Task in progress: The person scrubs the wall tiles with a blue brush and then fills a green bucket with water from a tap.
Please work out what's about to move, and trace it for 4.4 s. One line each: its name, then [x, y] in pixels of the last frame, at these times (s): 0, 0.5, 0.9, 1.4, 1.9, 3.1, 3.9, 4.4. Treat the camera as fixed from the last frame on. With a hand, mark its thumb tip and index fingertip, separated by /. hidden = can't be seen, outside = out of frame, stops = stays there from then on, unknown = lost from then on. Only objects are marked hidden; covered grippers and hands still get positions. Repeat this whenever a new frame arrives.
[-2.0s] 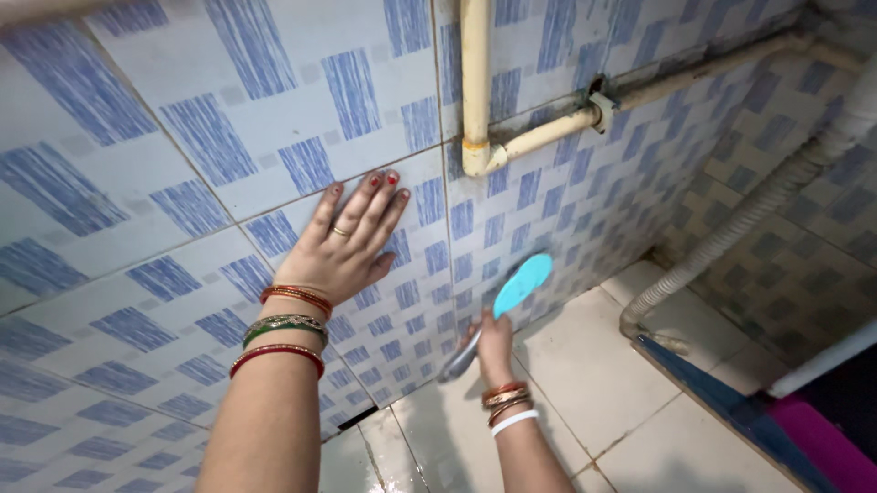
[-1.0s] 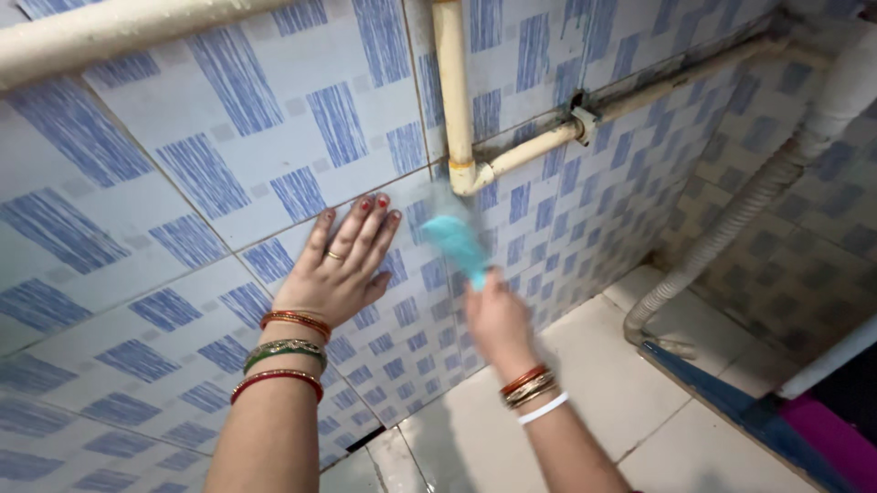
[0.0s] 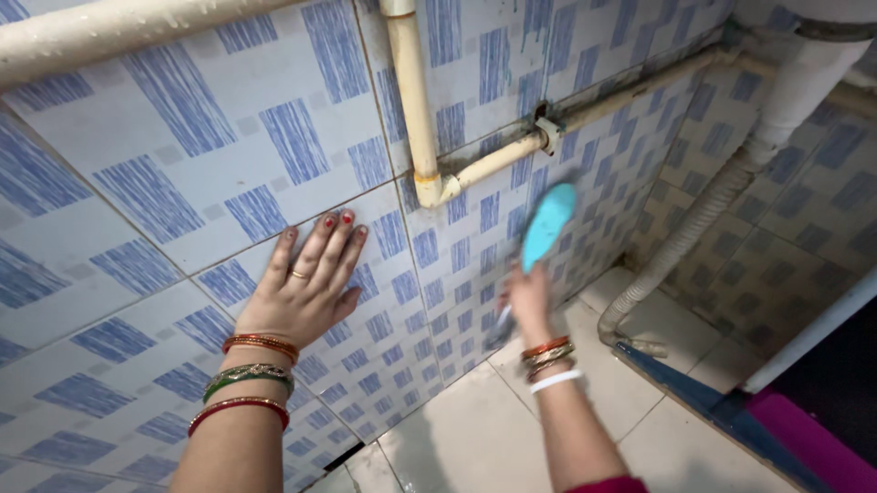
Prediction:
blue scrub brush with grey handle: [529, 263] [532, 281] [421, 353] [421, 336] [473, 322] [494, 352] [478, 368] [446, 364]
right hand: [509, 268]/[511, 269] [510, 279]/[511, 281] [418, 359]/[429, 353] [417, 343]/[425, 337] [454, 325]/[454, 330] [482, 344]/[480, 352] [471, 353]/[470, 362] [433, 364]/[437, 362]

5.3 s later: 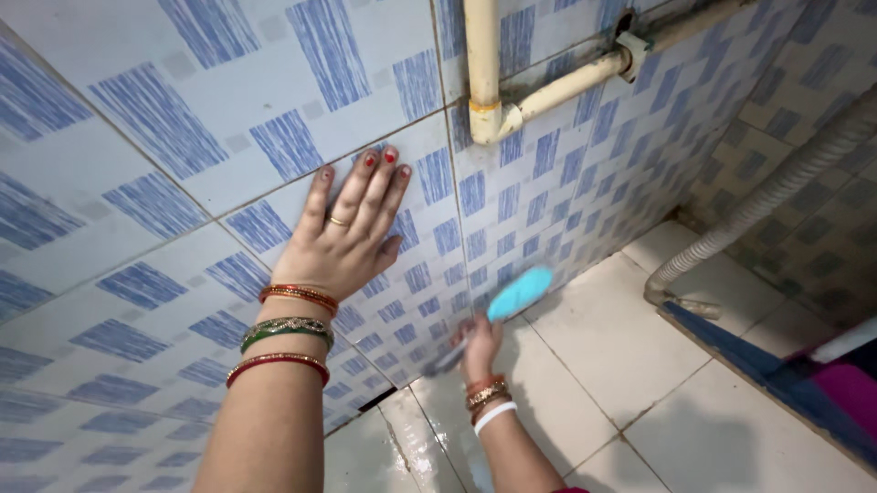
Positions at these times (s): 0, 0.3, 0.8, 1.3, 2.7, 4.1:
blue scrub brush with grey handle: [489, 318] [450, 317] [498, 322] [491, 310] [475, 340] [522, 265]
right hand: [475, 312]/[472, 321] [442, 320]/[445, 315] [489, 317]/[485, 323] [478, 306]/[479, 306] [468, 325]/[463, 336] [503, 264]/[504, 271]

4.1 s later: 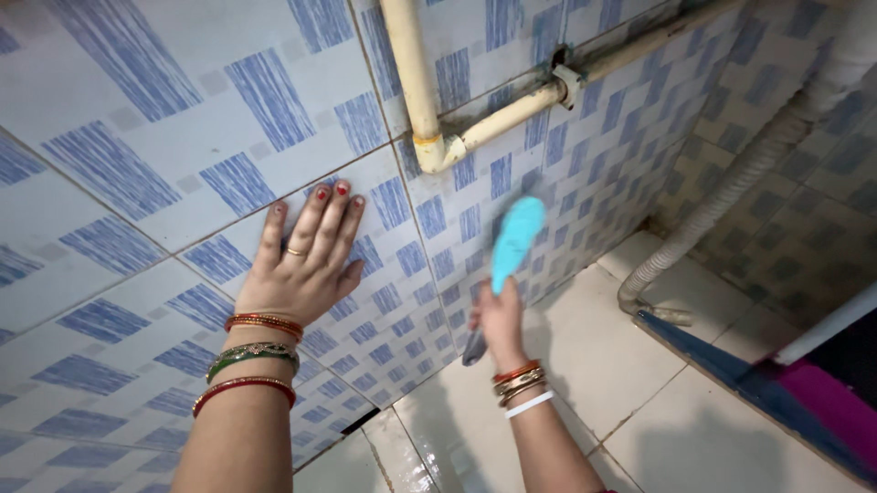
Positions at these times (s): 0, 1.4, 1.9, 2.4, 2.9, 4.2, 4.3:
blue scrub brush with grey handle: [499, 282] [499, 262] [528, 321] [556, 282] [570, 220] [528, 261] [547, 247]
left hand: [361, 256]/[357, 198] [427, 251]/[455, 204] [430, 254]/[458, 201] [428, 258]/[457, 202] [430, 257]/[460, 201] stops
right hand: [480, 282]/[482, 289] [499, 270]/[513, 249] [521, 314]/[517, 316] [546, 277]/[539, 281] [563, 231]/[556, 234] [530, 266]/[520, 278] [544, 252]/[534, 264]

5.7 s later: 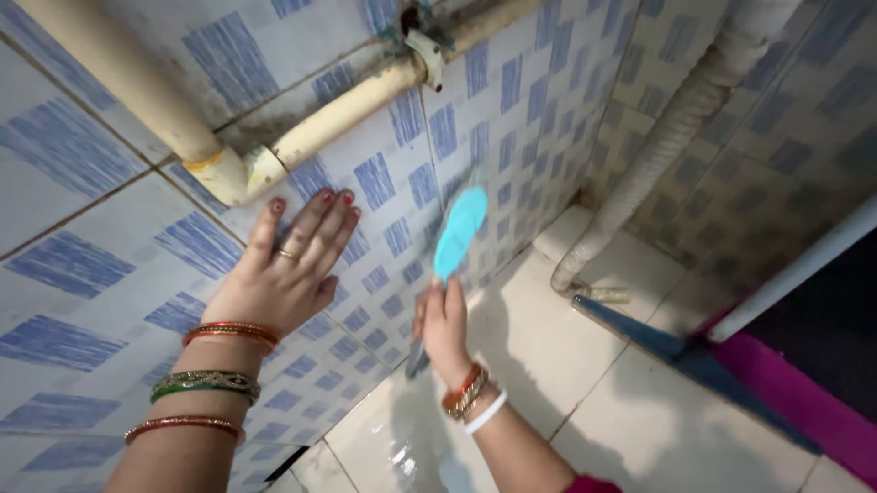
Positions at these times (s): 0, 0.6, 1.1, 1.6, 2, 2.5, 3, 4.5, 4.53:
blue scrub brush with grey handle: [444, 277] [447, 289] [502, 270] [530, 183] [498, 274] [520, 242] [461, 199] [414, 265] [415, 254]
right hand: [436, 284]/[430, 293] [440, 291]/[436, 302] [497, 261]/[491, 274] [524, 182]/[515, 194] [496, 262]/[489, 277] [517, 239]/[510, 250] [459, 213]/[456, 219] [417, 266]/[410, 278] [413, 254]/[407, 269]

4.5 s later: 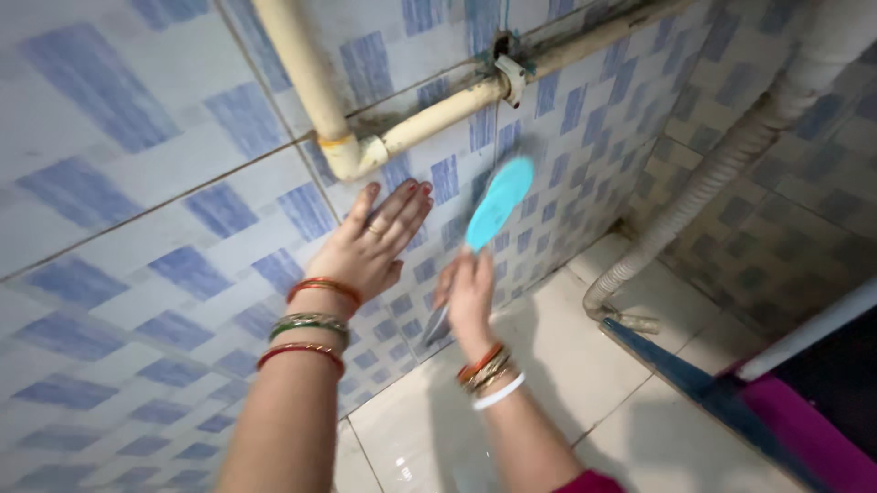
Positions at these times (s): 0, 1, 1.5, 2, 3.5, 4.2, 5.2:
blue scrub brush with grey handle: [473, 248] [320, 322] outside hidden hidden hidden hidden
left hand: [398, 258]/[427, 195] [190, 228]/[158, 146] [83, 242]/[9, 131] unknown
right hand: [467, 249]/[458, 262] [345, 304]/[354, 310] [61, 218]/[97, 246] unknown

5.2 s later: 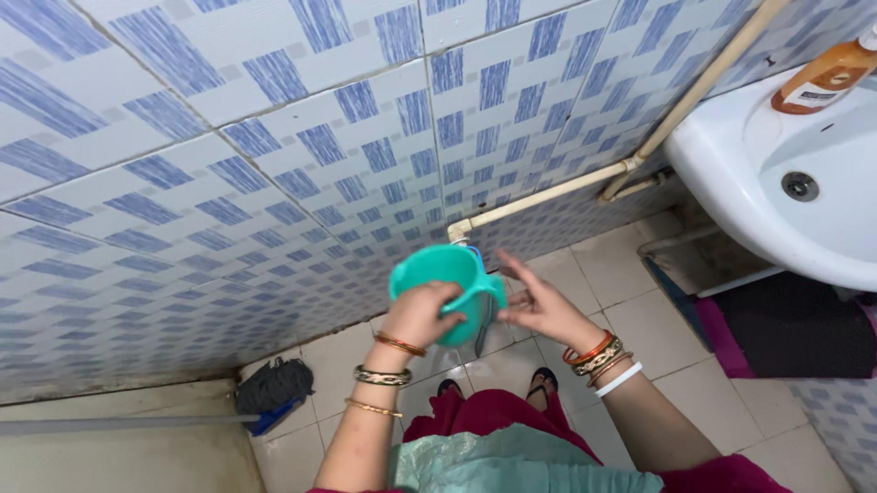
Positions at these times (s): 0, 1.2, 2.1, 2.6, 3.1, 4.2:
small green plastic bucket with handle: [441, 292] [485, 308] [488, 308] [490, 310] [482, 306] [477, 305]
blue tap handle: [474, 256] [484, 279] [489, 266] [489, 266] [478, 257] [472, 261]
left hand: [463, 319]/[457, 298] [484, 295]/[487, 263] [497, 281]/[479, 260] [496, 278]/[476, 258] [477, 263]/[454, 237] [482, 313]/[492, 323]
right hand: [503, 316]/[500, 269] [502, 323]/[503, 309] [503, 323]/[505, 310] [503, 323]/[507, 309] [501, 323]/[504, 309] [507, 353]/[496, 317]

